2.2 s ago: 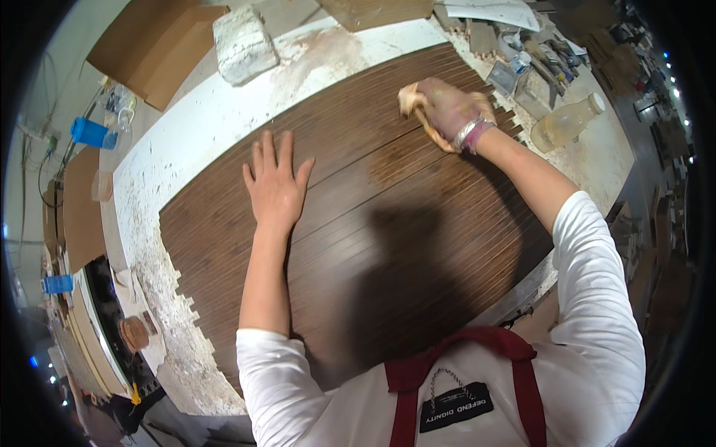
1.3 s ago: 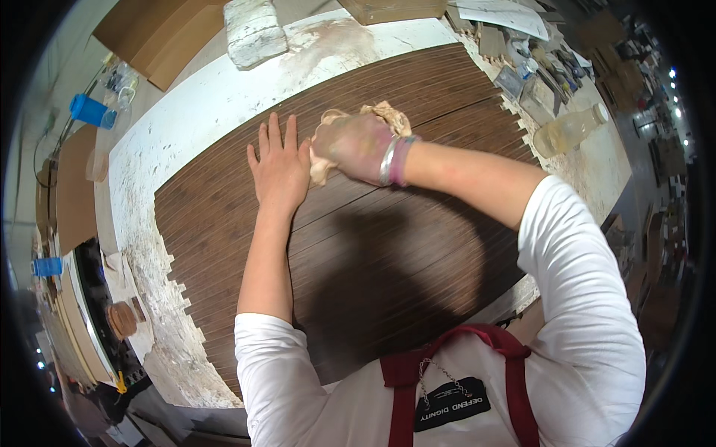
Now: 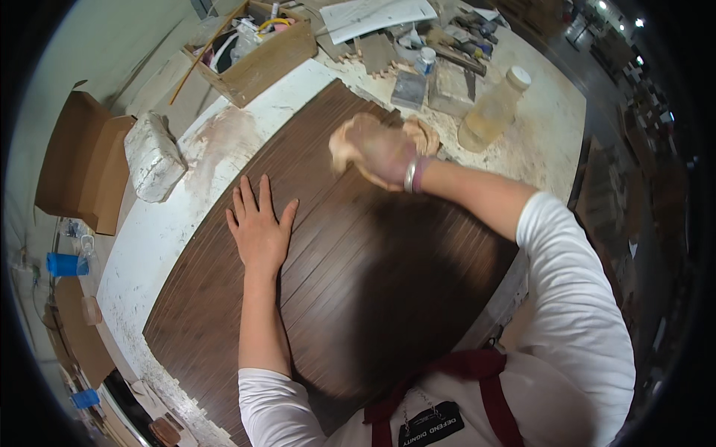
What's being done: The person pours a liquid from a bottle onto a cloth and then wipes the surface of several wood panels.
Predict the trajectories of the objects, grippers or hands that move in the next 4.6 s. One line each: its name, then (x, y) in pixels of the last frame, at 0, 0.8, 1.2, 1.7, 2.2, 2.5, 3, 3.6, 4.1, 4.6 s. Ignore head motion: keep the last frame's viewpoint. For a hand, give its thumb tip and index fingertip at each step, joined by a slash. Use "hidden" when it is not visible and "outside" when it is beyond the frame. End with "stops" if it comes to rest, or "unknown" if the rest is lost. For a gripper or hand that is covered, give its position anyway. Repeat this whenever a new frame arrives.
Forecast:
orange-stained cloth: (375, 143) (387, 96) (390, 119) (407, 108) (384, 118) (380, 116) (393, 100) (354, 119) (340, 119) (336, 134)
left hand: (294, 203)/(262, 179) (290, 201)/(261, 177) (338, 178)/(322, 150) unknown
right hand: (366, 138)/(345, 136) (380, 97)/(372, 91) (373, 112)/(378, 111) (397, 98)/(396, 96) (379, 99)/(374, 93) (374, 99)/(373, 93) (382, 91)/(378, 86) (345, 112)/(342, 106) (321, 123)/(313, 120) (328, 135)/(315, 133)

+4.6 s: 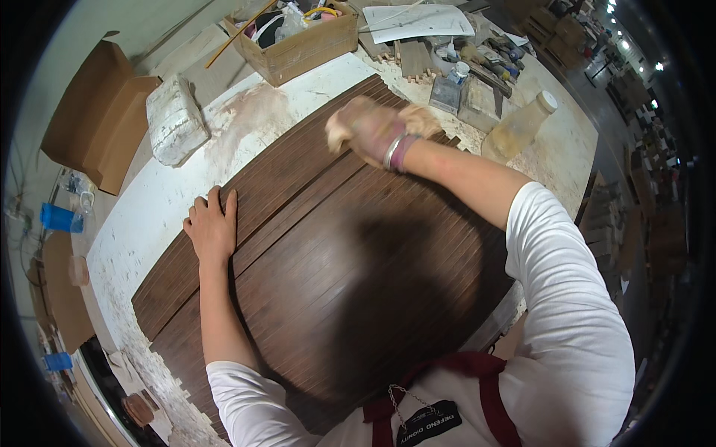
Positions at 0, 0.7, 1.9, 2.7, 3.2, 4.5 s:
orange-stained cloth: (369, 127) (347, 138) (354, 126) (390, 96) (371, 106) (365, 77)
left hand: (230, 196)/(214, 189) (236, 192)/(218, 187) (282, 155)/(257, 137) (286, 150)/(262, 138) (288, 153)/(263, 142) (289, 155)/(263, 145)
right hand: (361, 127)/(349, 123) (333, 145)/(324, 144) (342, 131)/(329, 131) (374, 111)/(359, 104) (368, 111)/(362, 103) (357, 79)/(348, 76)

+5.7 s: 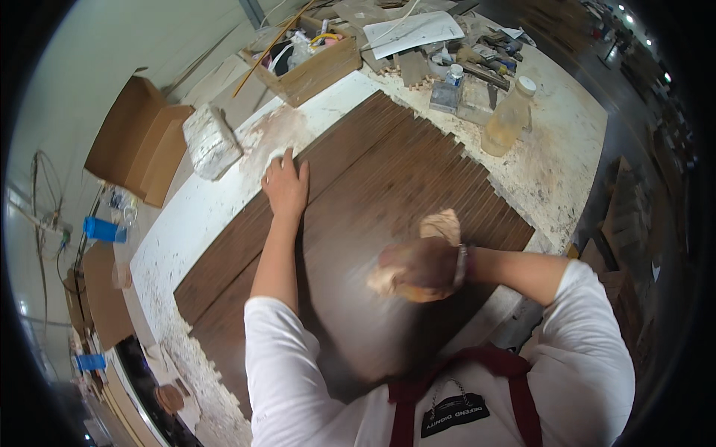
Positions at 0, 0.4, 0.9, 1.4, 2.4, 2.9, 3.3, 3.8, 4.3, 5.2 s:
orange-stained cloth: (416, 259) (511, 236) (540, 196) (564, 212) (554, 117) (548, 186) (545, 194) (547, 198) (556, 197) (331, 148)
clear plastic bottle with white cap: (508, 117) (508, 117) (508, 117) (508, 117) (529, 104) (529, 132) (522, 139) (537, 167) (525, 115) (520, 123)
bunch of dark wood strips: (268, 196) (269, 189) (269, 189) (269, 189) (269, 189) (269, 189) (269, 189) (269, 189) (269, 189) (275, 216)
left hand: (309, 163)/(295, 151) (491, 237)/(492, 226) (513, 192)/(503, 183) (558, 175)/(559, 181) (517, 123)/(515, 90) (519, 136)/(543, 137) (517, 150)/(532, 146) (535, 174)/(555, 163) (527, 138)/(508, 99) (236, 225)/(223, 220)
right hand: (404, 277)/(386, 261) (526, 211)/(507, 196) (582, 170)/(554, 157) (545, 219)/(545, 194) (557, 107)/(550, 90) (573, 172)/(552, 163) (571, 182)/(552, 171) (571, 183)/(549, 174) (584, 193)/(562, 183) (326, 148)/(324, 154)

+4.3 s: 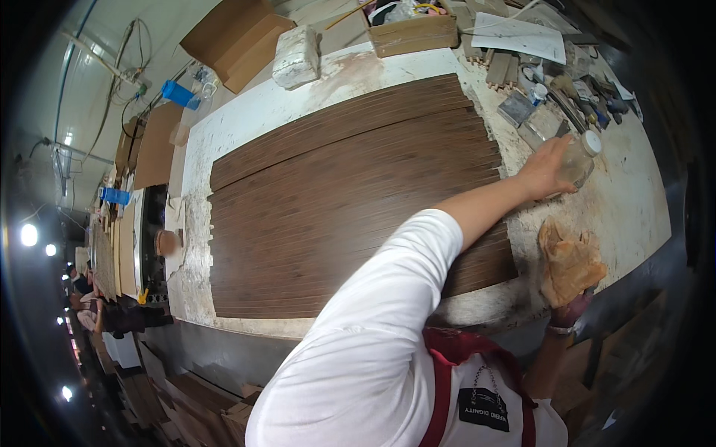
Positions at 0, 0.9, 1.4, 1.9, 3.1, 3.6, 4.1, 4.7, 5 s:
orange-stained cloth: (568, 265) (382, 101) (426, 92) (388, 100) (456, 82) (446, 69) (415, 94) (450, 82) (461, 67)
bunch of dark wood strips: (330, 117) (326, 137) (332, 133) (334, 128) (334, 124) (330, 121) (333, 122) (332, 119) (336, 117)
left hand: (568, 187)/(568, 140) (287, 129)/(280, 121) (285, 129)/(279, 122) (303, 125)/(297, 111) (312, 115)/(304, 108) (331, 113)/(321, 100) (341, 106)/(330, 97) stops
right hand: (594, 281)/(582, 256) (378, 98)/(376, 103) (406, 90)/(406, 90) (360, 123)/(362, 113) (436, 94)/(440, 82) (435, 73)/(438, 63) (418, 105)/(418, 93) (431, 92)/(435, 79) (435, 78)/(441, 66)

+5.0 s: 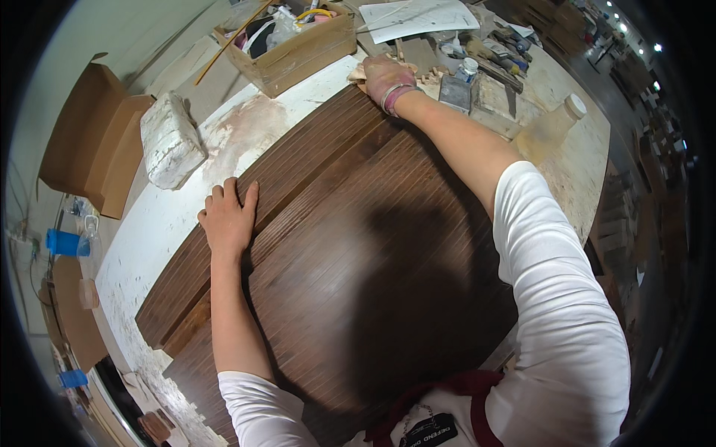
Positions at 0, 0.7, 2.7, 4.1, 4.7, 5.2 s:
orange-stained cloth: (375, 74) (355, 77) (357, 79) (393, 73) (387, 76) (358, 103)
left hand: (252, 188)/(231, 182) (251, 189)/(230, 186) (261, 192)/(240, 205) stops
right hand: (348, 100)/(349, 83) (342, 99)/(341, 83) (345, 94)/(344, 93) (376, 86)/(378, 77) (371, 83)/(371, 74) (363, 104)/(357, 96)

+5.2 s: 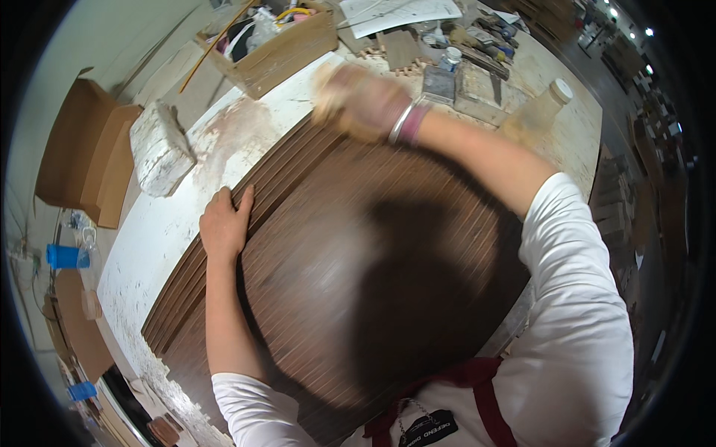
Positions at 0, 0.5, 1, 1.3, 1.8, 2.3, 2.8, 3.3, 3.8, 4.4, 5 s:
orange-stained cloth: (341, 98) (476, 143) (512, 308) (515, 275) (598, 222) (581, 243) (597, 120) (523, 68) (558, 193) (560, 205) (557, 212)
clear plastic bottle with white cap: (536, 115) (536, 115) (536, 115) (536, 115) (536, 115) (536, 115) (536, 115) (540, 125) (566, 158) (558, 176) (531, 116)
bunch of dark wood strips: (237, 212) (237, 203) (225, 204) stops
left hand: (250, 189)/(230, 206) (253, 194)/(233, 200) (485, 299)/(480, 270) (433, 280)/(422, 277) (572, 233)/(562, 224) (636, 193)/(625, 208) (500, 152)/(476, 117) (520, 136)/(512, 96) (515, 147)/(552, 140) (519, 175)/(550, 166) (520, 145)/(496, 98)
right hand: (346, 99)/(340, 91) (480, 120)/(469, 108) (548, 299)/(528, 279) (568, 251)/(549, 235) (631, 176)/(606, 161) (586, 213)/(554, 195) (595, 151)/(586, 130) (532, 119)/(531, 108) (582, 176)/(558, 167) (584, 179)/(562, 168) (581, 201)/(564, 193)

